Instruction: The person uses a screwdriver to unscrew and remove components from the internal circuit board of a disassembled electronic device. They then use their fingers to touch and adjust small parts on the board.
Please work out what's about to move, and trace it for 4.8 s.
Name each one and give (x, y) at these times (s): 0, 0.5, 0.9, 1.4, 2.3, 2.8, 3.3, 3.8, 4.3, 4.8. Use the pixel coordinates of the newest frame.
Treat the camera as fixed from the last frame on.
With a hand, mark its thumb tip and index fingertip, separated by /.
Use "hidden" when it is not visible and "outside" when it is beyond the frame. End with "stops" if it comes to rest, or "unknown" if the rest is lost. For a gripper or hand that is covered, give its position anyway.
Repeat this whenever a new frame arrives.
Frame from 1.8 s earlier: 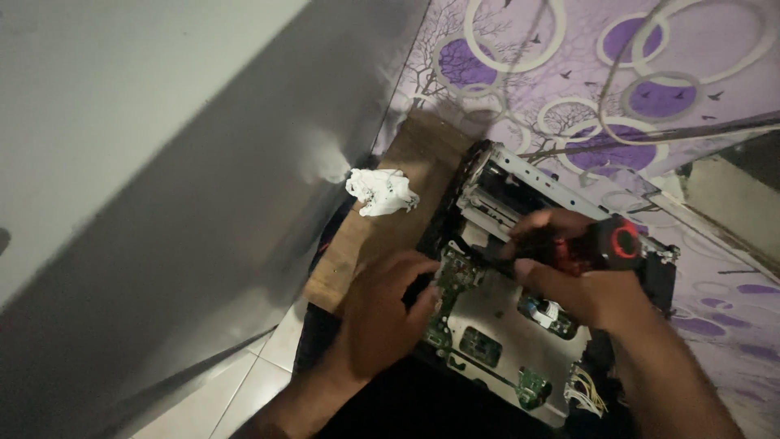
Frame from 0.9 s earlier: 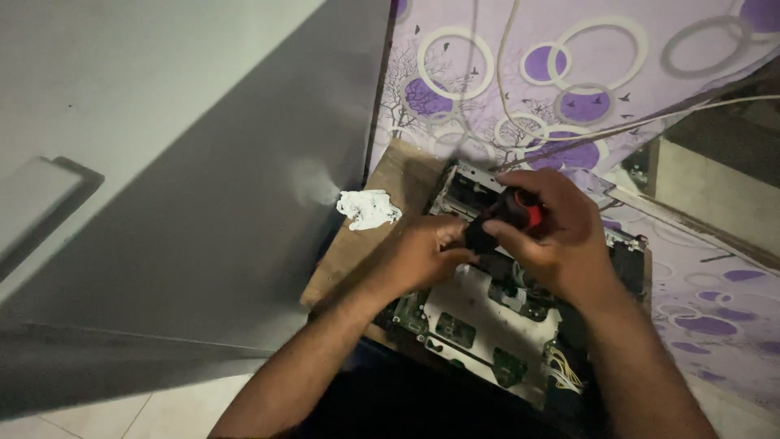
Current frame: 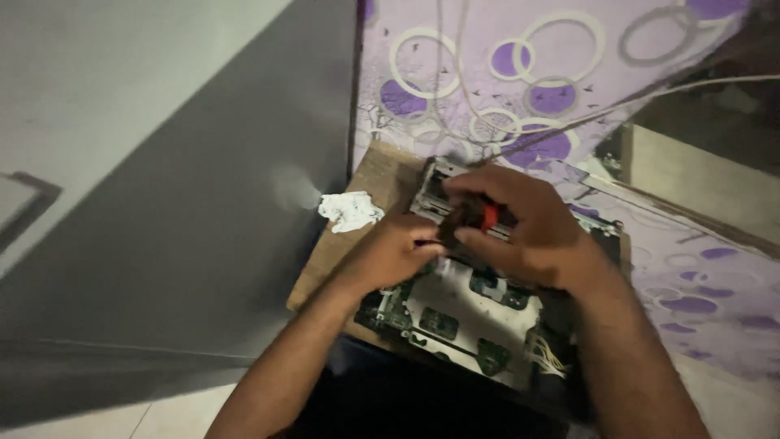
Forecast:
black and red screwdriver: (467, 218) (470, 215) (470, 221) (461, 215) (485, 217) (472, 212) (471, 208) (476, 215) (464, 221) (591, 282)
left hand: (451, 254)/(442, 252) (452, 255)/(453, 250) (461, 251)/(461, 246) (455, 252)/(457, 246) (459, 247)/(464, 240) (450, 246)/(452, 242) (459, 250)/(456, 241) (463, 253)/(432, 251) (458, 252)/(445, 253) (520, 304)/(524, 296)
right hand: (459, 235)/(453, 183) (461, 227)/(460, 178) (462, 232)/(454, 173) (465, 231)/(460, 173) (478, 228)/(470, 177) (464, 231)/(458, 190) (458, 234)/(463, 178) (462, 241)/(477, 187) (453, 244)/(460, 200) (544, 312)/(598, 219)

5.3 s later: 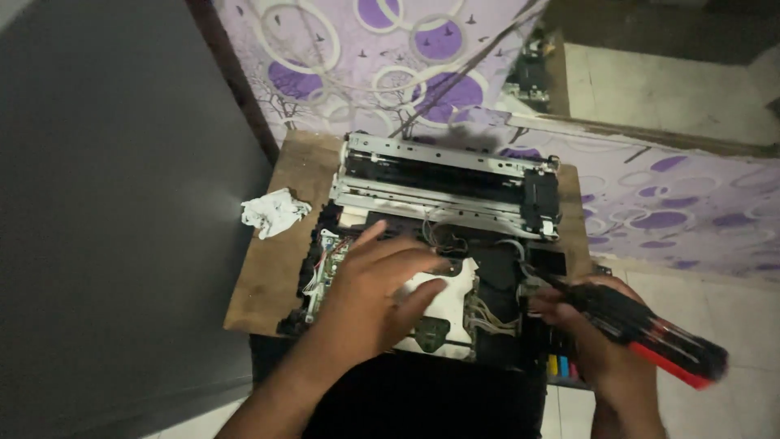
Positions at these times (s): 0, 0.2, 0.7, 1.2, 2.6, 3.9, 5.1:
black and red screwdriver: (628, 323) (605, 309) (584, 300) (639, 362) (577, 356) (561, 312) (393, 181)
left hand: (447, 288)/(448, 273) (423, 292)/(423, 278) (432, 301)/(432, 290) (479, 286)/(486, 272) (432, 319)/(425, 304) (426, 317)/(416, 281) (362, 302)/(334, 267)
right hand: (556, 303)/(562, 287) (540, 300)/(546, 278) (524, 301)/(532, 275) (560, 358)/(568, 327) (524, 354)/(527, 324) (518, 324)/(518, 296) (354, 216)/(351, 189)

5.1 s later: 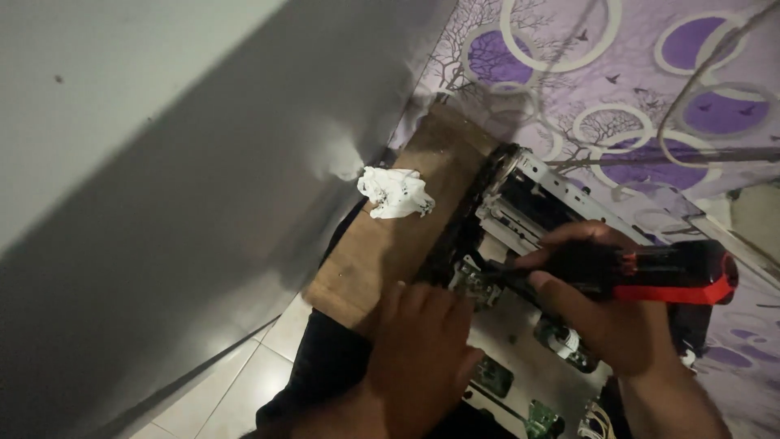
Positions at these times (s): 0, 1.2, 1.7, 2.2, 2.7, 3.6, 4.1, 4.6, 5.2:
black and red screwdriver: (622, 271) (569, 267) (556, 242) (535, 240) (540, 253) (542, 241) (555, 243) (539, 254) (567, 253)
left hand: (484, 361)/(468, 307) (475, 348)/(474, 318) (498, 302)/(495, 276) (496, 292)/(476, 281) (487, 293)/(508, 284) (504, 299)/(489, 302) (511, 298)/(503, 296) (503, 294)/(479, 295) (510, 291)/(484, 299)
right hand: (536, 275)/(547, 243) (496, 281)/(505, 255) (484, 278)/(488, 230) (525, 282)/(546, 181) (536, 306)/(562, 240) (535, 256)/(552, 226) (528, 269)/(560, 226) (542, 295)/(553, 224) (545, 306)/(560, 213)

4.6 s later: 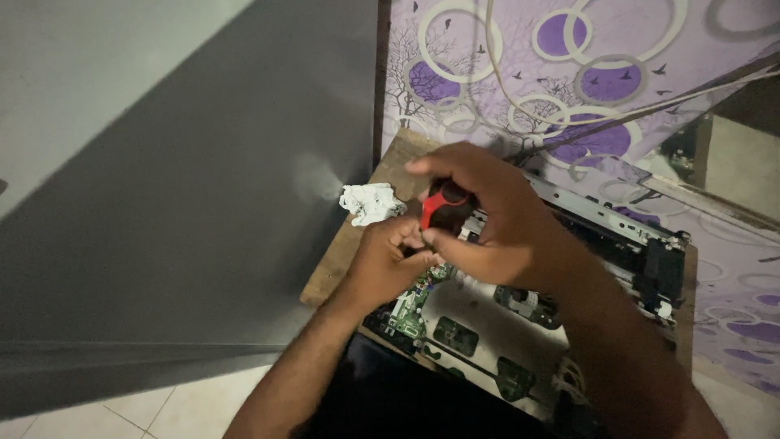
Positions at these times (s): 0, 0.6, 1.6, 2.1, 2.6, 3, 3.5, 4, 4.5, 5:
black and red screwdriver: (444, 210) (459, 204) (449, 210) (447, 211) (447, 212) (473, 217) (445, 196) (463, 196) (463, 202) (471, 211)
left hand: (445, 259)/(418, 259) (444, 253)/(422, 261) (438, 262)/(444, 249) (446, 260)/(439, 250) (442, 260)/(440, 249) (453, 267)/(433, 258) (439, 250)/(412, 259) (452, 266)/(426, 251) (448, 259)/(418, 248) (432, 263)/(424, 255)
right hand: (434, 233)/(412, 171) (430, 236)/(411, 161) (438, 234)/(435, 191) (435, 235)/(413, 186) (443, 230)/(425, 177) (444, 243)/(429, 167) (411, 223)/(413, 170) (423, 202)/(437, 155) (442, 196)/(440, 172) (457, 207)/(466, 170)

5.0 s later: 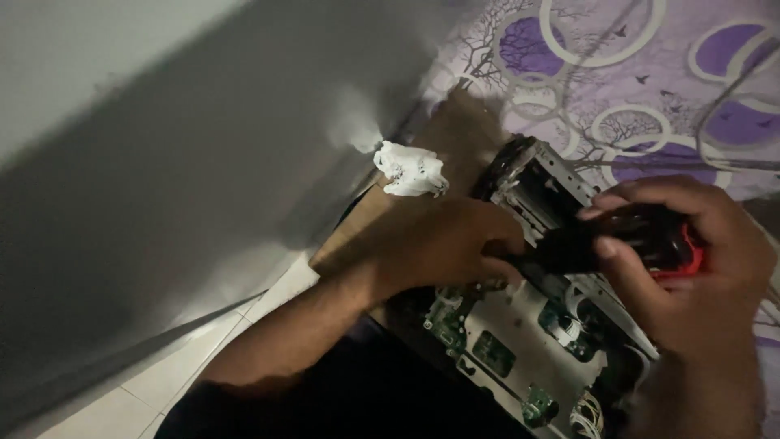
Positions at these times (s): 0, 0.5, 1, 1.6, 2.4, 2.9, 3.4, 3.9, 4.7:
black and red screwdriver: (609, 244) (624, 251) (608, 257) (591, 253) (592, 255) (597, 258) (595, 267) (588, 259) (595, 250)
left hand: (522, 283)/(510, 269) (516, 278)/(500, 261) (511, 281)/(496, 267) (504, 278)/(518, 264) (516, 281)/(515, 258) (522, 286)/(512, 265) (528, 285)/(523, 269) (522, 274)/(524, 269) (522, 282)/(513, 265)
right hand: (597, 235)/(630, 195) (606, 259)/(644, 201) (606, 282)/(626, 221) (586, 280)/(618, 216) (564, 252)/(620, 235) (565, 271)/(619, 226) (588, 294)/(609, 221) (590, 286)/(599, 220) (567, 264)/(624, 226)

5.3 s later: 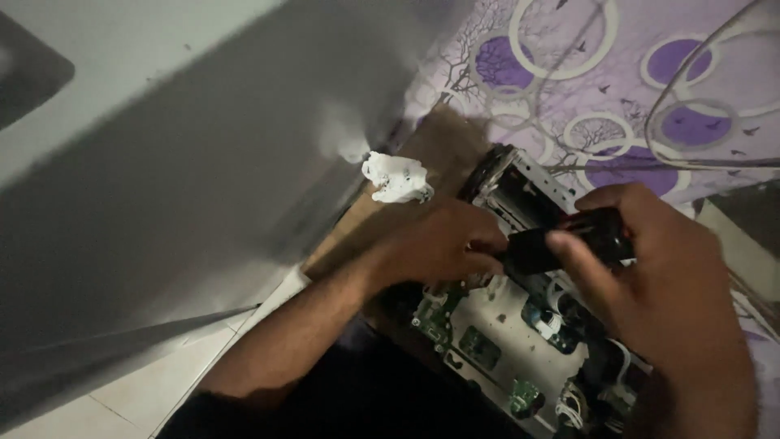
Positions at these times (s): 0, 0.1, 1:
black and red screwdriver: (564, 244) (561, 248) outside
left hand: (503, 267)/(497, 261) (499, 262)/(496, 259) outside
right hand: (551, 246)/(582, 202) (550, 264)/(568, 189) outside/(604, 433)

